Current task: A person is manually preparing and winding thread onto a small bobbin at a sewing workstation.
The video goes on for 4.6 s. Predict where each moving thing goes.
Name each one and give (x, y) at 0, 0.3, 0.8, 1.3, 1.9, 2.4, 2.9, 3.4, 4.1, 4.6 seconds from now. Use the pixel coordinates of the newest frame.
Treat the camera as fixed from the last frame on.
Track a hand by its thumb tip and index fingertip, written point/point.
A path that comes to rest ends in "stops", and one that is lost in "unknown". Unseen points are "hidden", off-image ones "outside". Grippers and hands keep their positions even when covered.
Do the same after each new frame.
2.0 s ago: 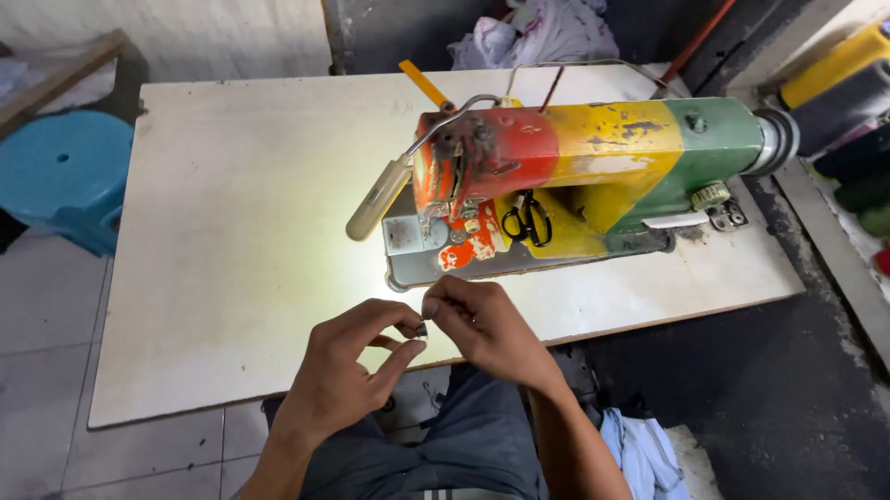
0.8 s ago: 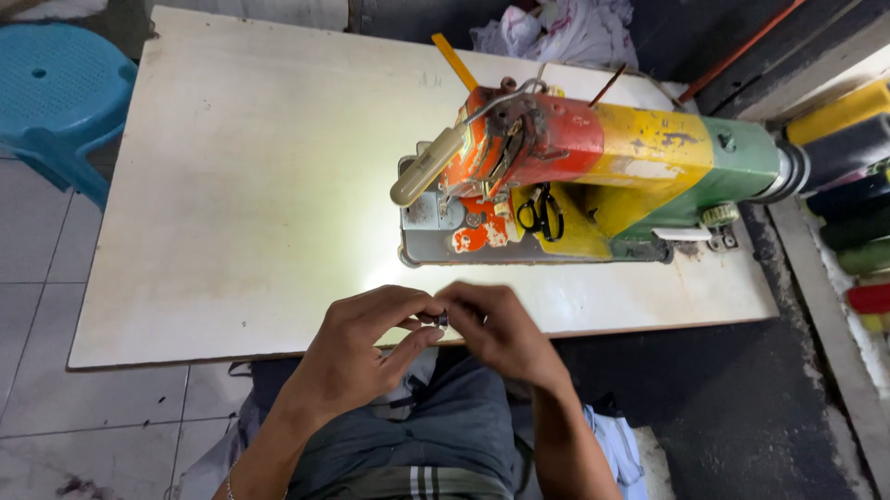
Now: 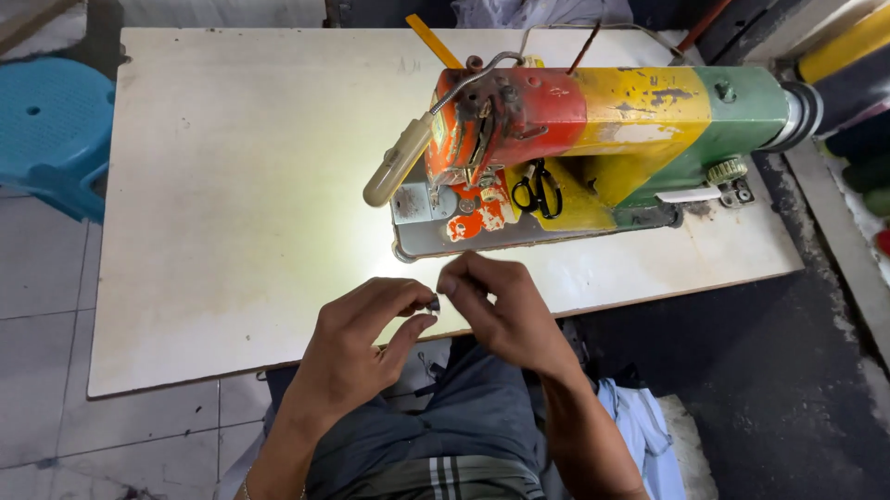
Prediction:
right hand: (445, 281)/(449, 299) (442, 280)/(450, 300) (440, 311)/(440, 325) (439, 302)/(437, 317) (435, 325)/(454, 340) (439, 301)/(448, 320) (446, 296)/(430, 291) (470, 272)/(474, 292) (482, 293)/(486, 311) (458, 302)/(468, 313)

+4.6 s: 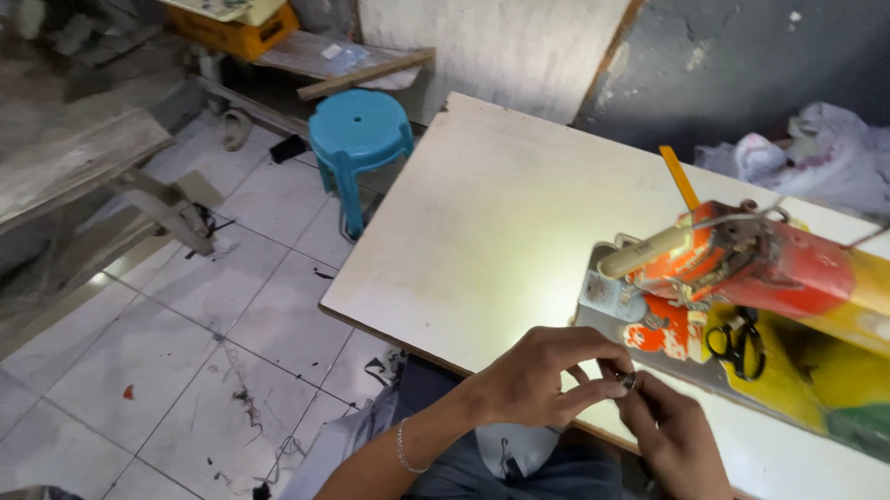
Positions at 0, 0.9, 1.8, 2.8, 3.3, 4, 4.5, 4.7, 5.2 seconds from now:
small metal bobbin with dark thread: (627, 381) (618, 378) (627, 386) (625, 387) (625, 371) (633, 380) (642, 409) (628, 373) (626, 380)
left hand: (624, 388)/(630, 372) (610, 383)/(619, 373) (622, 391)/(627, 376) (614, 387)/(634, 374) (619, 377)/(627, 361) (627, 385)/(632, 374) (635, 416)/(644, 403) (619, 379)/(629, 366) (619, 386)/(628, 371)
right hand: (619, 393)/(623, 409) (626, 398)/(624, 414) (638, 376)/(627, 388) (638, 375)/(623, 385) (614, 406)/(615, 427) (614, 409)/(622, 436) (643, 380)/(639, 398) (617, 426)/(613, 445) (621, 370)/(607, 378)

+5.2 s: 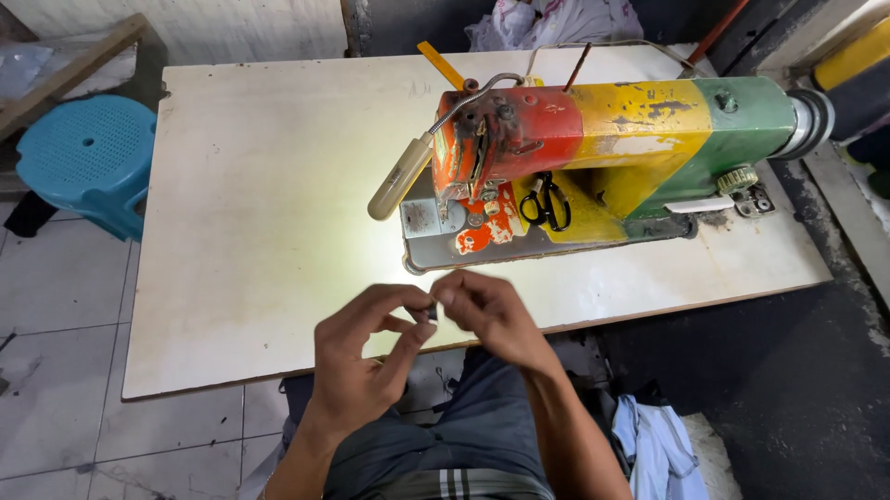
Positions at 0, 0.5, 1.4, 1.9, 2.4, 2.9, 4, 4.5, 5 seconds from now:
small metal bobbin with dark thread: (430, 312) (436, 310) (442, 327) (428, 316) (426, 309) (441, 313) (455, 351) (442, 342) (446, 339)
left hand: (426, 322)/(428, 302) (431, 317)/(431, 302) (440, 333)/(438, 321) (426, 321)/(426, 309) (421, 316)/(422, 303) (438, 322)/(438, 310) (446, 352)/(442, 337) (439, 358)/(435, 348) (447, 350)/(444, 344)
right hand: (441, 293)/(436, 306) (441, 303)/(439, 318) (447, 299)/(453, 317) (450, 317)/(452, 332) (440, 330)/(446, 345) (446, 304)/(442, 321) (459, 353)/(448, 343) (463, 330)/(454, 328) (453, 317)/(443, 309)

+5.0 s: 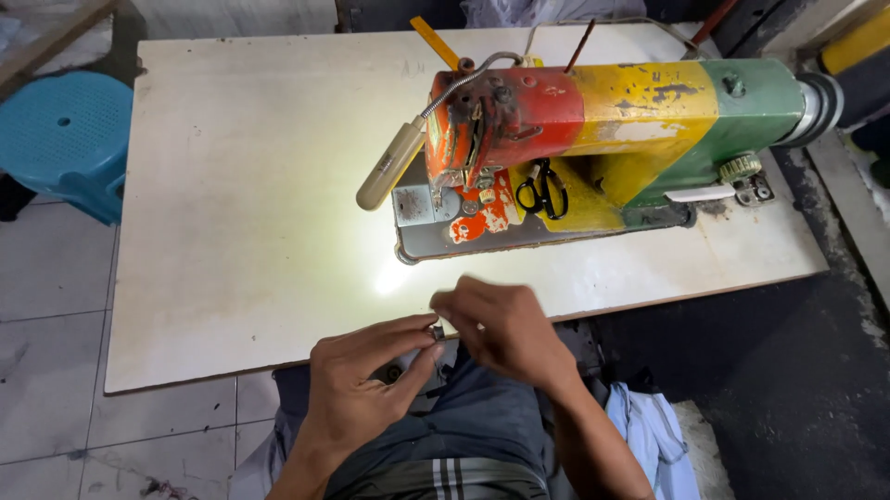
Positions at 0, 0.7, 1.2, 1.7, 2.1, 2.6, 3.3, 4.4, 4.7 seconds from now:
small metal bobbin with dark thread: (437, 333) (437, 333) (429, 346) (440, 371) (429, 354) (425, 357) (441, 359) (421, 319) (422, 322)
left hand: (437, 345)/(435, 339) (432, 345)/(432, 340) (430, 355)/(427, 353) (432, 383)/(429, 375) (425, 369)/(423, 356) (422, 365)/(418, 363) (441, 374)/(432, 367) (418, 326)/(418, 328) (419, 335)/(416, 332)
right hand: (444, 311)/(433, 302) (448, 367)/(444, 370) (442, 361)/(450, 371) (450, 347)/(460, 358) (445, 408)/(442, 400) (446, 402)/(439, 400) (457, 318)/(453, 321) (456, 320)/(455, 324) (452, 323)/(471, 336)

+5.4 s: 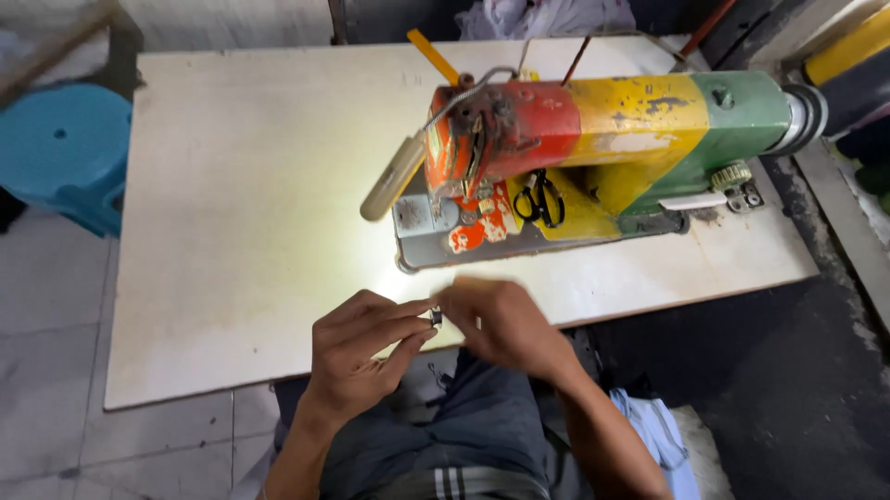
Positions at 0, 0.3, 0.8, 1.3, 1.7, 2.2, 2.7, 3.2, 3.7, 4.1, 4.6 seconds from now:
small metal bobbin with dark thread: (435, 317) (438, 316) (422, 303) (427, 277) (418, 259) (422, 264) (406, 261) (410, 263) (410, 258) (423, 274) (413, 266)
beige gooseneck sewing lamp: (392, 179) (392, 179) (392, 179) (392, 179) (392, 179) (392, 179) (392, 179) (374, 164) (365, 148) stops
left hand: (429, 323)/(431, 318) (429, 320)/(431, 320) (414, 308)/(425, 309) (421, 282)/(423, 289) (414, 264)/(414, 270) (418, 270)/(419, 270) (409, 268)/(403, 272) (408, 274)/(405, 277) (415, 268)/(408, 270) (418, 280)/(419, 286) (410, 275)/(410, 281)
right hand: (447, 308)/(444, 316) (438, 296)/(433, 295) (440, 330)/(443, 342) (434, 272)/(432, 272) (429, 288)/(430, 297) (437, 260)/(431, 262) (429, 232)/(414, 218) (387, 156)/(358, 148) (424, 270)/(435, 231) (438, 240)/(432, 242) (424, 300)/(419, 302)

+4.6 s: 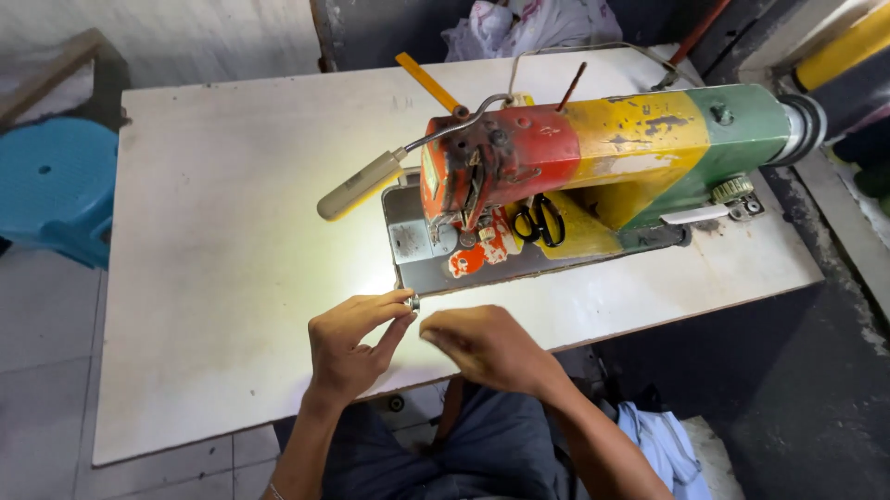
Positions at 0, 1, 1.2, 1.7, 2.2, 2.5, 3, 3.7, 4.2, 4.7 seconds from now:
small metal bobbin with dark thread: (413, 301) (423, 308) (438, 319) (427, 309) (411, 315) (420, 320) (407, 316) (429, 333) (423, 331) (435, 344)
left hand: (410, 311)/(410, 318) (418, 317)/(420, 322) (436, 328)/(433, 331) (424, 323)/(426, 321) (410, 329)/(409, 326) (418, 335)/(418, 332) (403, 329)/(405, 326) (421, 343)/(429, 344) (417, 343)/(422, 343) (431, 355)/(432, 356)
right hand: (426, 334)/(421, 337) (433, 337)/(428, 344) (438, 291)/(433, 294) (434, 342)/(434, 343) (423, 326)/(429, 333) (418, 291)/(418, 291) (421, 357)/(422, 360) (443, 312)/(439, 315) (434, 368)/(433, 372) (445, 346)/(445, 339)

